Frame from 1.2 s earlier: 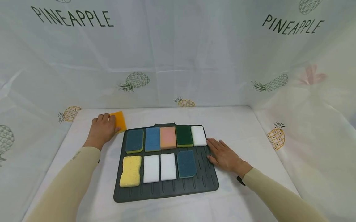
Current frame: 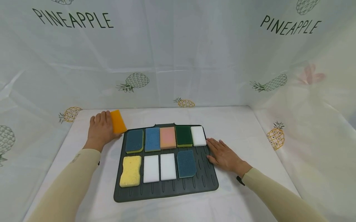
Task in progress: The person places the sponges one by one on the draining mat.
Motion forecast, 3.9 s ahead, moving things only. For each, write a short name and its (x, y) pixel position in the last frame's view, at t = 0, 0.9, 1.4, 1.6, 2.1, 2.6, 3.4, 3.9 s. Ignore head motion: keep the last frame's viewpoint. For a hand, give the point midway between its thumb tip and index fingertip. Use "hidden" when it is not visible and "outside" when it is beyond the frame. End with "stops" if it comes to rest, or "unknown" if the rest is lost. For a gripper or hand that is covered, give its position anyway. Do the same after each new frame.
orange sponge: (117, 122) (123, 116) (153, 120) (169, 128) (205, 151) (209, 160) (207, 162) (208, 163)
left hand: (112, 125) (117, 118) (150, 122) (167, 130) (204, 151) (208, 161) (206, 164) (207, 165)

